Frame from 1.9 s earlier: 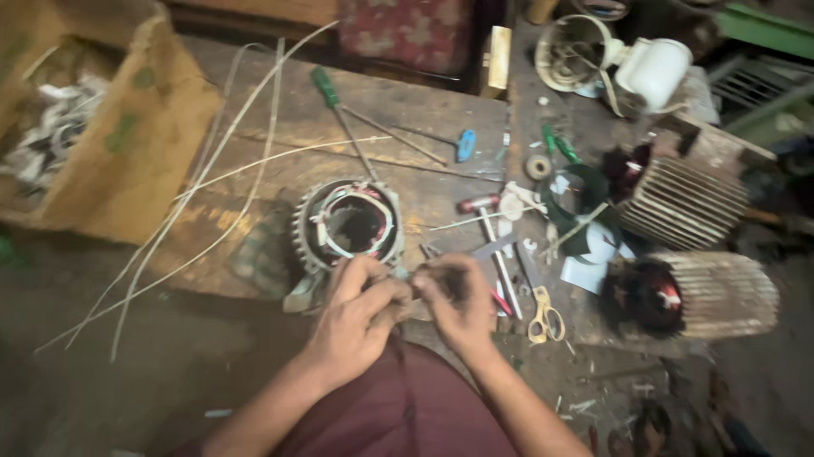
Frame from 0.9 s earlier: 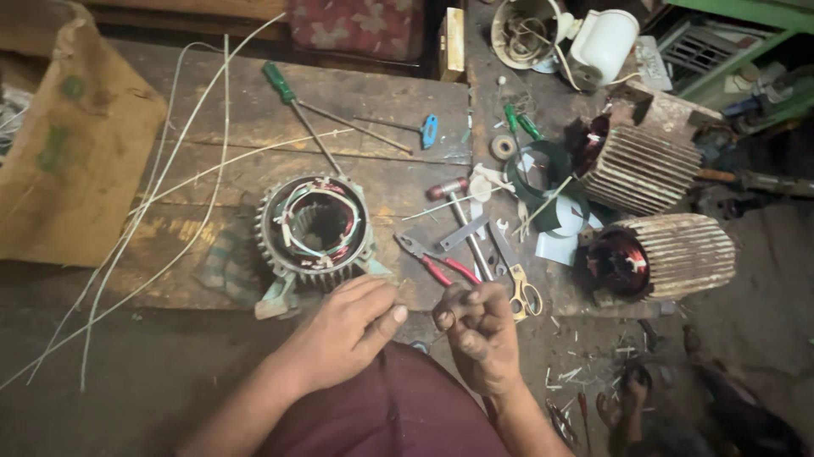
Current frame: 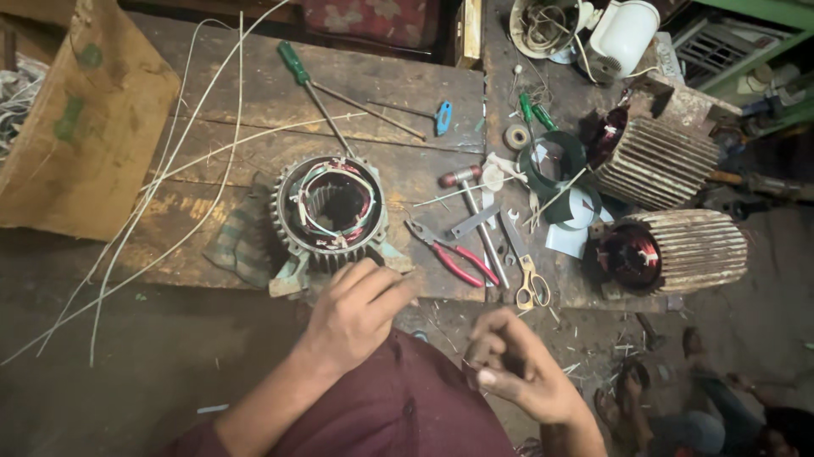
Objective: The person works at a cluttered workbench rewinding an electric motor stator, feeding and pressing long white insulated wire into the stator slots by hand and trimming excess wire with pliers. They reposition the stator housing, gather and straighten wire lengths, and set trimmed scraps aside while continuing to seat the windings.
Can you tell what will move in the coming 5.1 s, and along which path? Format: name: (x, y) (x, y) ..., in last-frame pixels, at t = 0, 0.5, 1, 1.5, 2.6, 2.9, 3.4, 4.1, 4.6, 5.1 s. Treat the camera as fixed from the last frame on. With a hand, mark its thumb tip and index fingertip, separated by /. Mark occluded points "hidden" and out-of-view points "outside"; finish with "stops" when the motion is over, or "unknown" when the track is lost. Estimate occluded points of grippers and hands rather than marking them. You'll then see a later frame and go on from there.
left hand: (393, 306)/(415, 282) (409, 290)/(400, 287) (422, 292)/(434, 273) (439, 349)/(436, 327) (358, 285)/(369, 274) (363, 276)/(374, 266) (376, 281)/(381, 277) (374, 285)/(389, 275) (430, 195)/(435, 204) (318, 259)/(281, 226)
right hand: (480, 382)/(477, 339) (480, 416)/(480, 369) (490, 333)/(506, 301) (567, 379)/(552, 353) (660, 421)/(676, 380) (395, 305)/(404, 270) (478, 365)/(463, 368) outside (393, 316)/(398, 279) (403, 294)/(411, 261)

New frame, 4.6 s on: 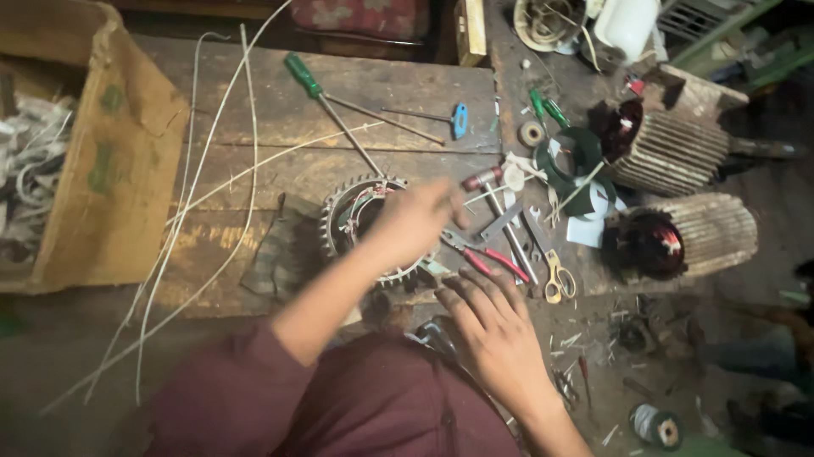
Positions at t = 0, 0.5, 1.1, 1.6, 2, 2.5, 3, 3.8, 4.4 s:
long thin white sleeving: (186, 171) (186, 171) (186, 171) (186, 171) (186, 171) (186, 171) (175, 210) (331, 300) (462, 376)
green checked rag: (282, 251) (282, 251) (278, 234) (274, 220) (267, 226) (280, 225) stops
left hand: (460, 203)/(464, 212) (357, 278)/(317, 250) (320, 238)/(304, 212) (380, 244)/(364, 248) (377, 244)/(363, 243) (277, 312)/(270, 313) (116, 304)/(96, 306) (324, 378)/(325, 366) (278, 360)/(275, 342)
right hand: (439, 328)/(441, 292) (436, 300)/(440, 267) (407, 290)/(403, 276) (419, 256)/(415, 250) (430, 261)/(431, 262) (475, 290)/(465, 269) (475, 309)/(476, 298) (397, 362)/(375, 341) (705, 361)/(716, 341)

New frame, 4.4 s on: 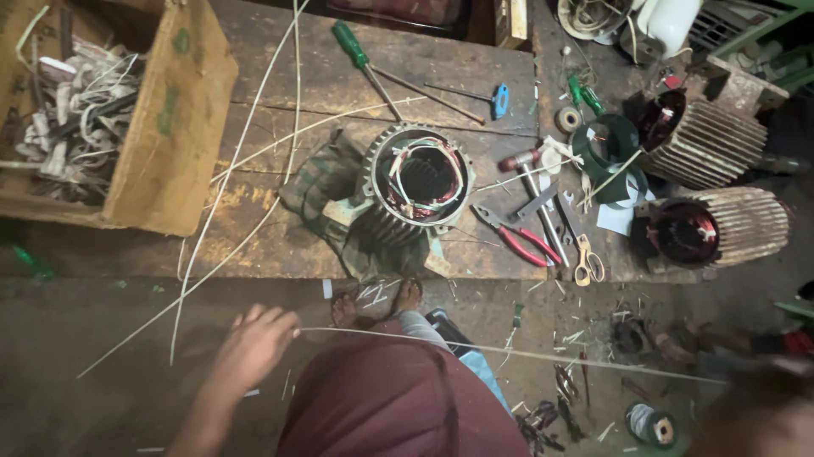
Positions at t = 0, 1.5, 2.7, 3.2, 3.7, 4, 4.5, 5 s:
brass-handled scissors: (582, 246) (582, 246) (558, 261) (516, 269) (553, 247) (548, 241) stops
long thin white sleeving: (496, 349) (489, 239) (663, 42) (684, 96) (795, 96) stops
short white sleeving piece: hidden hidden hidden hidden hidden (554, 251) (562, 180) (621, 186)
left hand: (303, 329)/(300, 311) (401, 240)/(416, 224) (544, 126)/(532, 126) (489, 241)/(482, 235) (558, 288)/(582, 275) (434, 261)/(445, 225) (372, 258)/(385, 262) (576, 304)/(566, 295)
right hand: (737, 346)/(748, 327) (501, 272)/(506, 269) (541, 282)/(545, 281) (506, 308)/(510, 314) (548, 269)/(529, 255) (580, 263)/(563, 268) (568, 245)/(552, 252) (595, 258)/(578, 257)

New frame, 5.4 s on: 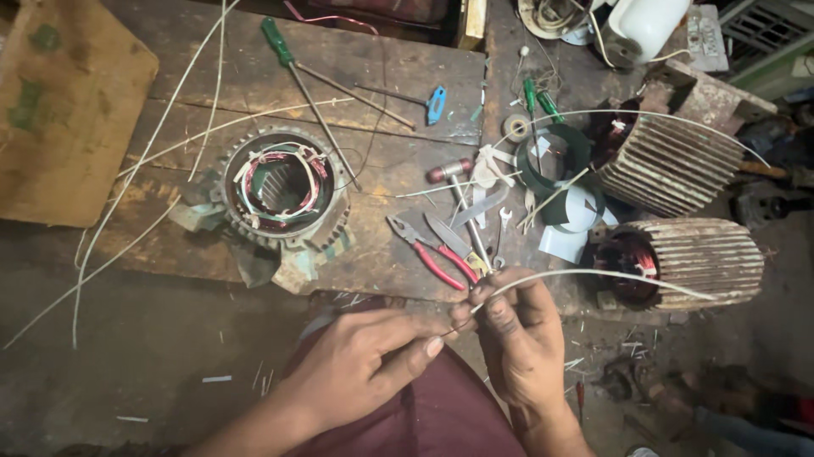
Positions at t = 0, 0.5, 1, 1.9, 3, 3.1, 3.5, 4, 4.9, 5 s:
long white sleeving: (175, 201) (175, 201) (175, 201) (175, 201) (175, 201) (175, 201) (175, 201) (214, 198) (147, 265) (203, 358)
short white sleeving piece: (591, 272) (539, 246) (496, 294) (414, 243) (372, 298) (374, 298) (330, 278) stops
left hand: (434, 348)/(445, 328) (429, 348)/(435, 332) (429, 351)/(423, 313) (334, 273)/(352, 247) (356, 277)/(369, 260) (354, 277)/(368, 263) (243, 262)/(236, 241) (139, 259)/(124, 256) (215, 368)/(227, 350) (204, 361)/(210, 344)
right hand: (495, 304)/(495, 283) (494, 304)/(485, 288) (444, 336)/(451, 329) (377, 263)/(378, 257) (570, 339)/(540, 326) (583, 332)/(552, 319) (525, 313)/(496, 313) (455, 353)/(455, 330) (276, 369)/(266, 323) (320, 366)/(314, 347)

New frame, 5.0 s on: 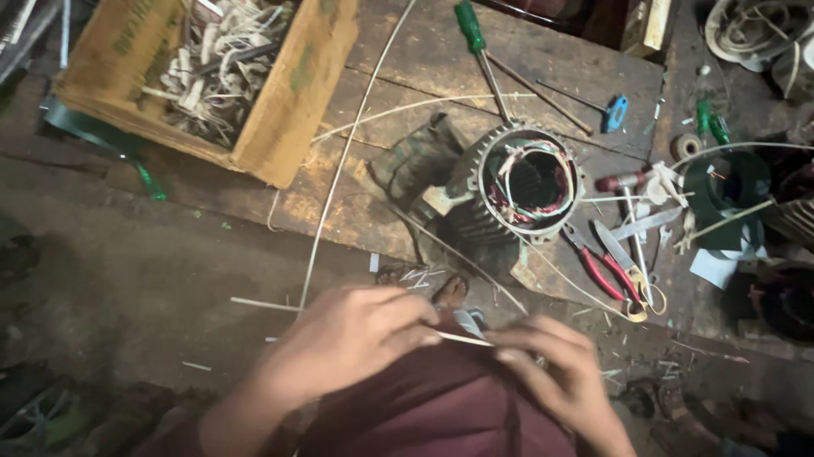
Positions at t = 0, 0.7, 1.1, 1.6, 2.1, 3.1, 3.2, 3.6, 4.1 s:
long white sleeving: (348, 140) (348, 140) (348, 140) (345, 156) (338, 185) (412, 188) (466, 194) (441, 186) (360, 227)
long white sleeving: (471, 340) (522, 313) (519, 318) (519, 319) (517, 288) (471, 270) (597, 298) (488, 293) (429, 262)
left hand: (430, 339)/(426, 322) (469, 305)/(473, 275) (469, 307)/(469, 287) (327, 263)/(313, 254) (360, 251)/(366, 249) (480, 330)/(512, 302) (479, 323)/(493, 287) (526, 356)/(540, 342) (335, 174)/(338, 180)
right hand: (500, 355)/(494, 336) (562, 365)/(565, 353) (567, 369)/(570, 359) (567, 363)/(573, 347) (559, 350)/(559, 327) (529, 334)/(527, 314) (599, 332)/(596, 322) (525, 343)/(521, 334) (702, 364)/(700, 353)

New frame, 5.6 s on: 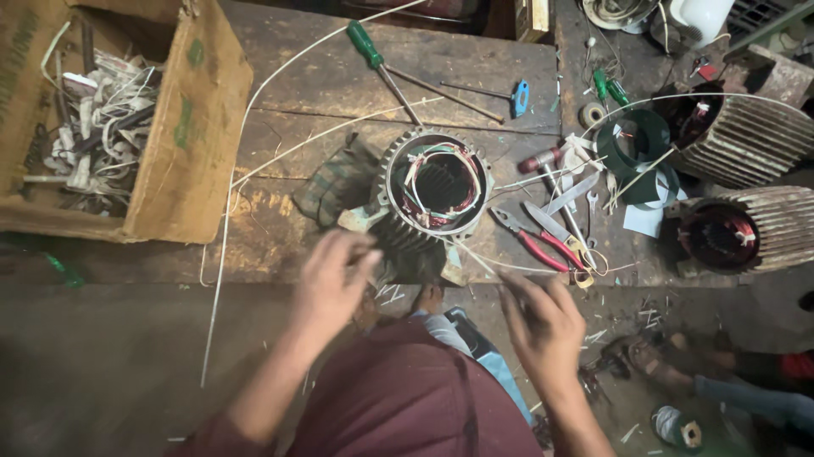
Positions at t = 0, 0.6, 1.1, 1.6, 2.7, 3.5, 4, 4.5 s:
brass-handled scissors: (568, 244) (568, 244) (568, 244) (568, 244) (530, 242) (537, 288) (571, 246) (575, 223)
long white sleeving: (521, 268) (495, 246) (492, 263) (522, 297) hidden (605, 148) (596, 118) (635, 102)
left hand: (374, 256)/(368, 241) (419, 243)/(440, 225) (399, 245)/(426, 229) (489, 312)/(526, 293) (672, 11)/outside (515, 246)/(508, 239) (580, 253)/(575, 243) (639, 324)/(659, 314)
right hand: (503, 290)/(508, 268) (461, 259)/(460, 238) (548, 295)/(553, 281) (523, 313)/(527, 305) (547, 275)/(550, 263) (522, 324)/(534, 336) (577, 267)/(576, 256) (584, 317)/(576, 297)

